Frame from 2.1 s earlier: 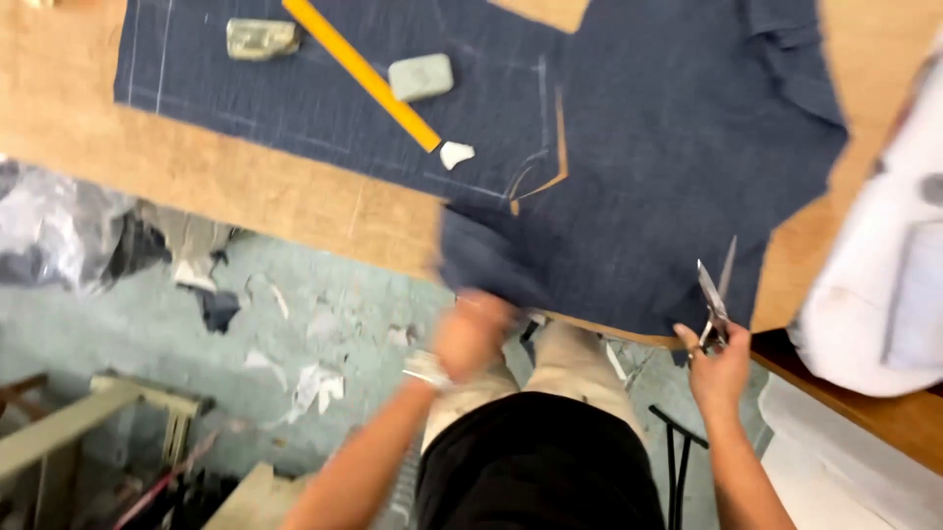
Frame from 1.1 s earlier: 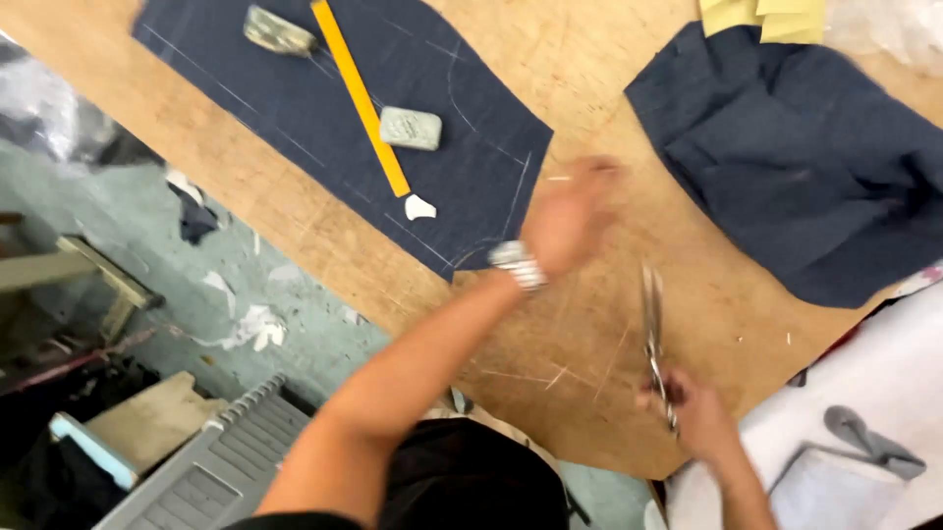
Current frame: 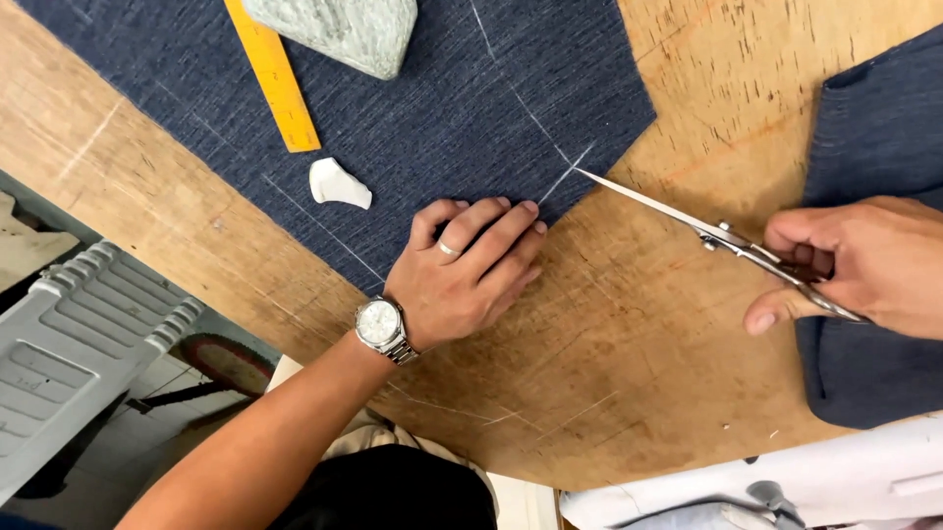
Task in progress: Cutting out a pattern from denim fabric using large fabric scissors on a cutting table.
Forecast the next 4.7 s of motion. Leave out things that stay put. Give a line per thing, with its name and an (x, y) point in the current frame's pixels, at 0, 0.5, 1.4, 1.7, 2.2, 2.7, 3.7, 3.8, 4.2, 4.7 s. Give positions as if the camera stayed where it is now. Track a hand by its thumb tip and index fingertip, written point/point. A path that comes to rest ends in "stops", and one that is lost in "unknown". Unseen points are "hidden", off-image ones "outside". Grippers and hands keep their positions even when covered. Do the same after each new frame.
large metal fabric scissors: (722, 240) (733, 237) (757, 221) (755, 224) (718, 258) (687, 259) (647, 268) (659, 277) (636, 253) (624, 241)
right hand: (742, 322)/(816, 280) (761, 334)/(823, 280) (788, 317)/(872, 264) (791, 323)/(868, 265) (744, 349)/(808, 318) (699, 354)/(763, 319) (645, 365)/(695, 336) (655, 373)/(689, 346) (618, 345)/(690, 320) (610, 327)/(667, 310)

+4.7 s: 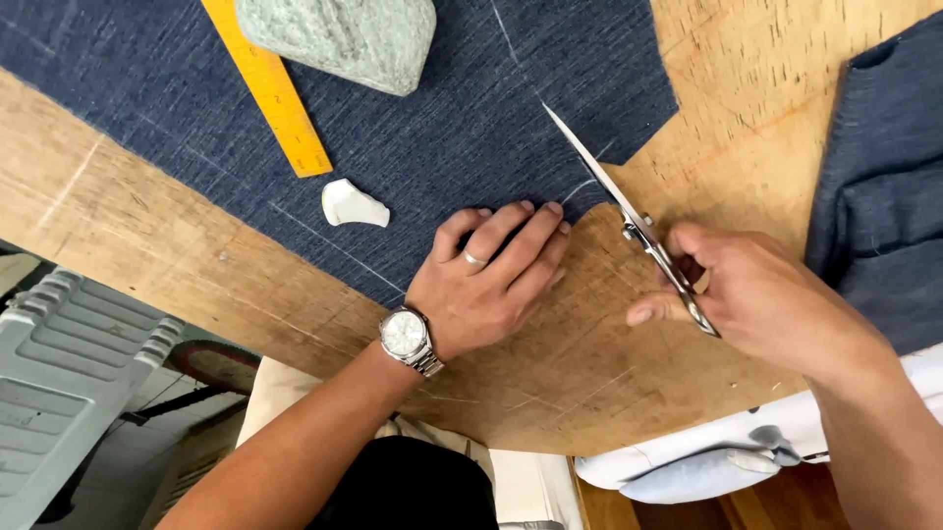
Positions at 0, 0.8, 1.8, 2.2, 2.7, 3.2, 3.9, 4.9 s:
large metal fabric scissors: (638, 228) (608, 206) (542, 214) (525, 204) (489, 199) (444, 214) (377, 164) (399, 222)
rounded rectangular grey-green stone: (336, 35) (336, 35) (380, 151) (394, 198) (381, 239) (370, 276) stops
left hand: (562, 261)/(566, 231) (507, 242)/(539, 219) (432, 200)/(458, 192) (435, 260)/(457, 252) (365, 298)/(384, 294) outside outside outside
right hand: (632, 314)/(685, 293) (592, 308)/(658, 281) (509, 299)/(561, 294) (485, 287)/(544, 294) (437, 282)/(502, 294) (374, 280)/(456, 310) (271, 214)/(364, 276) (322, 306)/(393, 341)

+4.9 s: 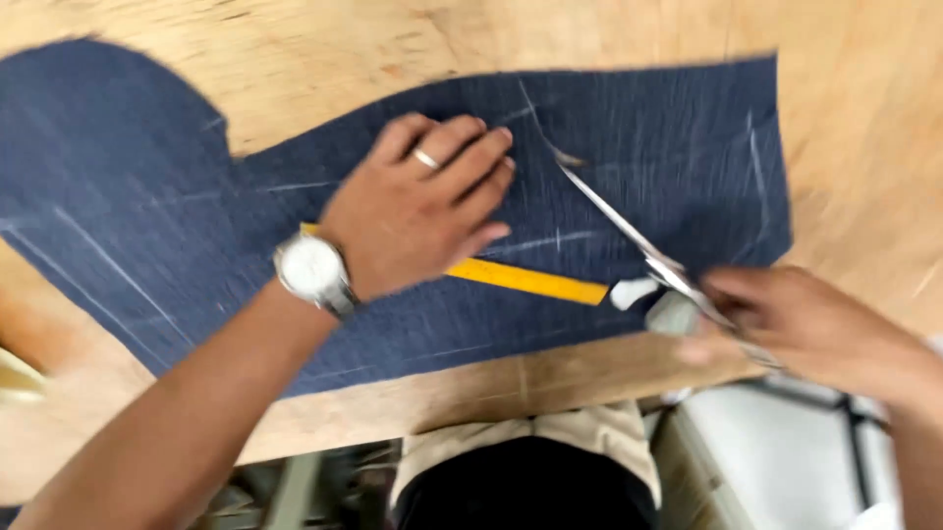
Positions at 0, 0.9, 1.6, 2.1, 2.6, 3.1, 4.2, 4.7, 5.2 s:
large metal fabric scissors: (663, 268) outside outside outside outside outside outside outside (594, 11)
left hand: (513, 229)/(504, 165) (635, 158)/(593, 123) (628, 157)/(595, 123) (626, 153)/(591, 122) (603, 155)/(595, 130) (646, 128)/(593, 105) (573, 150)/(543, 128) (562, 163)/(539, 127) (547, 167)/(536, 136)
right hand: (674, 351)/(736, 335) outside outside unknown

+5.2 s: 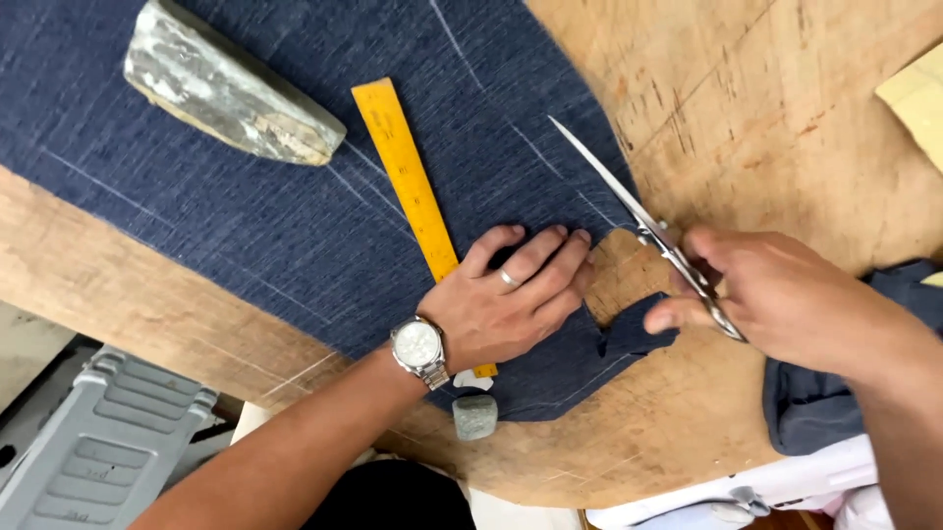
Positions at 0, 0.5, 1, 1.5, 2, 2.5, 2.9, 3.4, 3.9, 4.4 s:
large metal fabric scissors: (654, 233) (640, 227) (589, 220) (561, 205) (526, 169) (534, 131) (505, 59) outside outside outside
left hand: (577, 294)/(589, 267) (580, 296)/(592, 267) (339, 68)/outside (277, 10)/outside outside (263, 0)/outside outside outside outside outside
right hand: (645, 329)/(701, 305) (629, 319)/(651, 295) (570, 318)/(615, 292) (531, 298)/(586, 286) (490, 270)/(568, 257) (502, 246)/(584, 227) (471, 187)/(555, 168) (430, 104)/(542, 96) (369, 32)/(493, 33) outside

